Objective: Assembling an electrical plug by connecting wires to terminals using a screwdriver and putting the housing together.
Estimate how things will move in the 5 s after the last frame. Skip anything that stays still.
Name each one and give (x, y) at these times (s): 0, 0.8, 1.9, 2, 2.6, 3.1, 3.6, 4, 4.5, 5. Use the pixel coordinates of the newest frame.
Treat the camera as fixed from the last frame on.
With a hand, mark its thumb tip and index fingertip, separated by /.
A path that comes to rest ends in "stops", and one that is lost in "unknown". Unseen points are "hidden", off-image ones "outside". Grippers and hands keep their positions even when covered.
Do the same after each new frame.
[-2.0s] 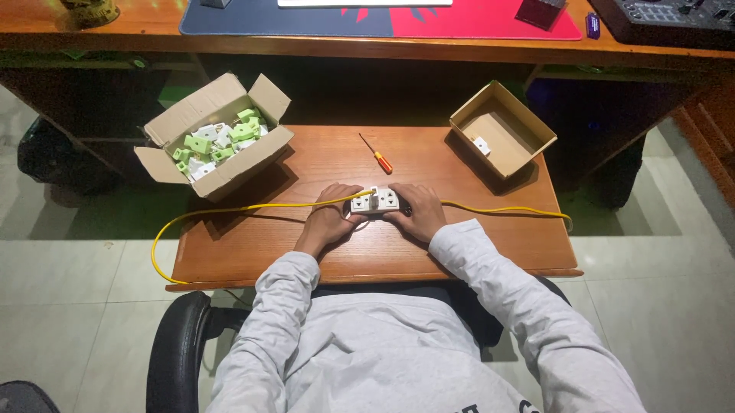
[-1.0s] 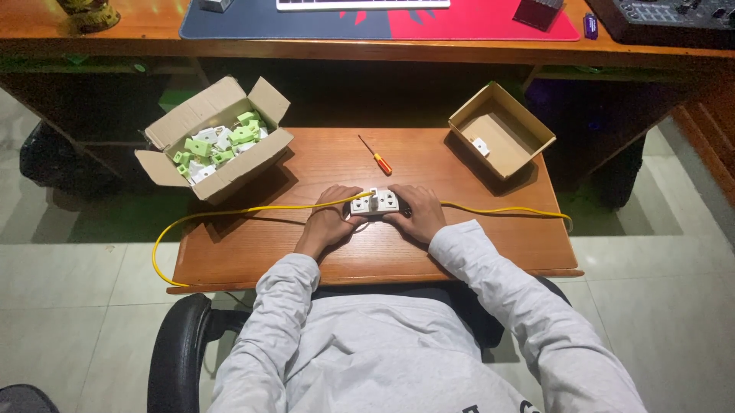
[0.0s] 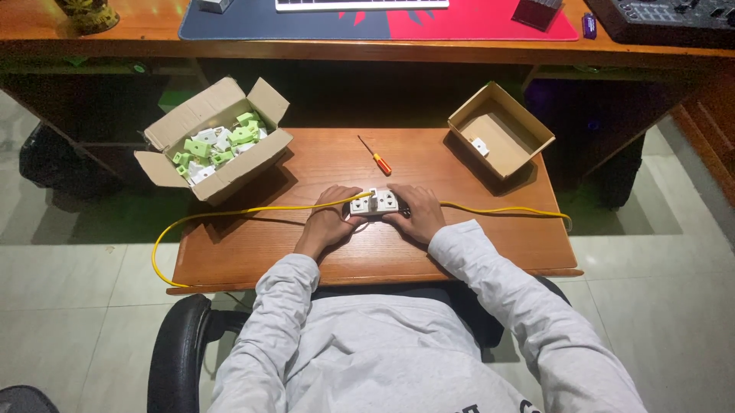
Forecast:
white plug housing: (373, 196) (373, 196) (373, 196) (373, 196) (373, 196) (373, 194) (372, 195) (372, 194) (372, 193) (362, 182)
left hand: (363, 222)/(363, 191) (364, 223)/(363, 191) (364, 222)/(362, 192) (363, 223)/(362, 191) (363, 222)/(362, 191) (382, 211)/(375, 185) (373, 202)/(372, 187) (376, 203)/(374, 187) (377, 202)/(373, 186) (365, 188)/(360, 176)

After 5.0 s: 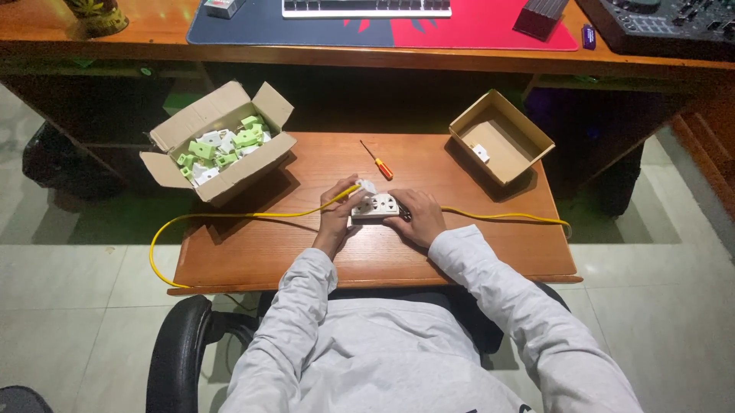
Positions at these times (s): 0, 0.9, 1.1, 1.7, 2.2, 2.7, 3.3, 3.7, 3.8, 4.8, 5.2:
white power strip: (377, 205) (430, 192) (444, 193) stops
red and yellow screwdriver: (378, 162) (378, 162) (378, 162) (378, 162) (373, 158) (366, 166) (386, 189) (381, 193) stops
white plug housing: (365, 187) (352, 184) (363, 189) (375, 203) (353, 191) (349, 186) (354, 185) (361, 190) stops
left hand: (369, 193)/(364, 181) (345, 188)/(340, 177) (359, 195)/(355, 180) (361, 216)/(353, 211) (358, 200)/(355, 192) (357, 191)/(350, 188) (358, 191)/(354, 189) (367, 201)/(362, 197) stops
right hand: (383, 222)/(387, 191) (429, 210)/(443, 176) (382, 208)/(387, 174) (382, 195)/(368, 190) (363, 188)/(358, 169) (365, 188)/(362, 183) (388, 189)/(379, 181) (378, 194)/(372, 187) (374, 193)/(370, 186) (376, 201)/(386, 200) (379, 199)/(374, 190)

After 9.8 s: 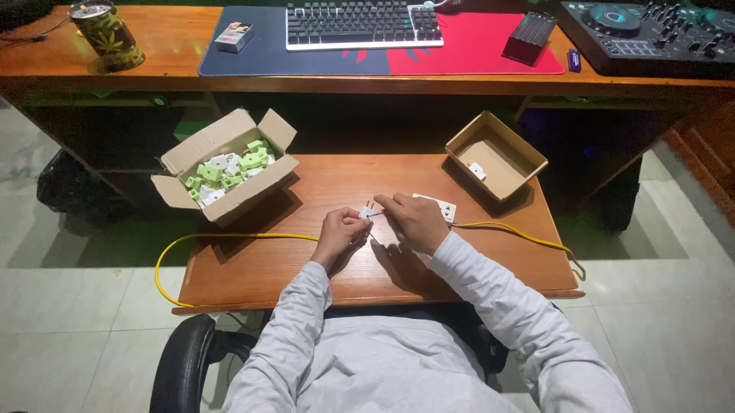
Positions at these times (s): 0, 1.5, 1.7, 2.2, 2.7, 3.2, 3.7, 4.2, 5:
red and yellow screwdriver: (384, 213) (384, 201) stops
left hand: (372, 224)/(368, 219) (368, 216)/(361, 213) (367, 219)/(359, 212) (367, 208)/(364, 206) (364, 209)/(362, 206) (354, 208)/(353, 204) (353, 207)/(351, 200) (348, 207)/(347, 205) (371, 224)/(371, 217)
right hand: (387, 212)/(375, 197) (371, 236)/(367, 202) (361, 234)/(355, 201) (362, 225)/(358, 203) (365, 224)/(357, 201) (374, 216)/(367, 207) (376, 215)/(371, 208) (381, 226)/(378, 223) (380, 222)/(376, 222)

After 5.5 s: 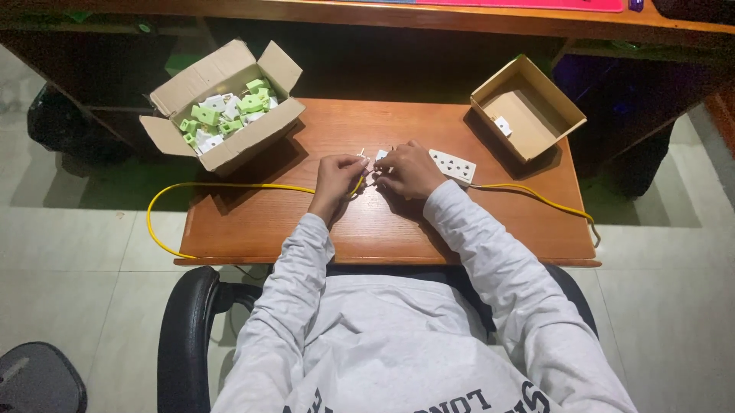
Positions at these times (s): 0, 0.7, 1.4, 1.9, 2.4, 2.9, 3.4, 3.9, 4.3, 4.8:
red and yellow screwdriver: (394, 151) (394, 151) (394, 151) (394, 151) (395, 170) (396, 189) (387, 154) (380, 165) (378, 165) (403, 153)
left hand: (368, 162)/(368, 161) (359, 160)/(359, 157) (361, 163)/(361, 161) (355, 157)/(356, 154) (358, 161)/(357, 155) (357, 160)/(355, 155) (358, 160)/(353, 154) (354, 157)/(351, 152) (356, 159)/(352, 151) (346, 159)/(353, 152)
right hand: (379, 178)/(375, 170) (372, 149)/(354, 141) (366, 158)/(372, 163) (368, 147)/(370, 153) (364, 149)/(363, 156) (392, 158)/(384, 153) (395, 166)/(395, 164) (392, 175)/(385, 169) (390, 173)/(381, 167) (415, 149)/(408, 145)

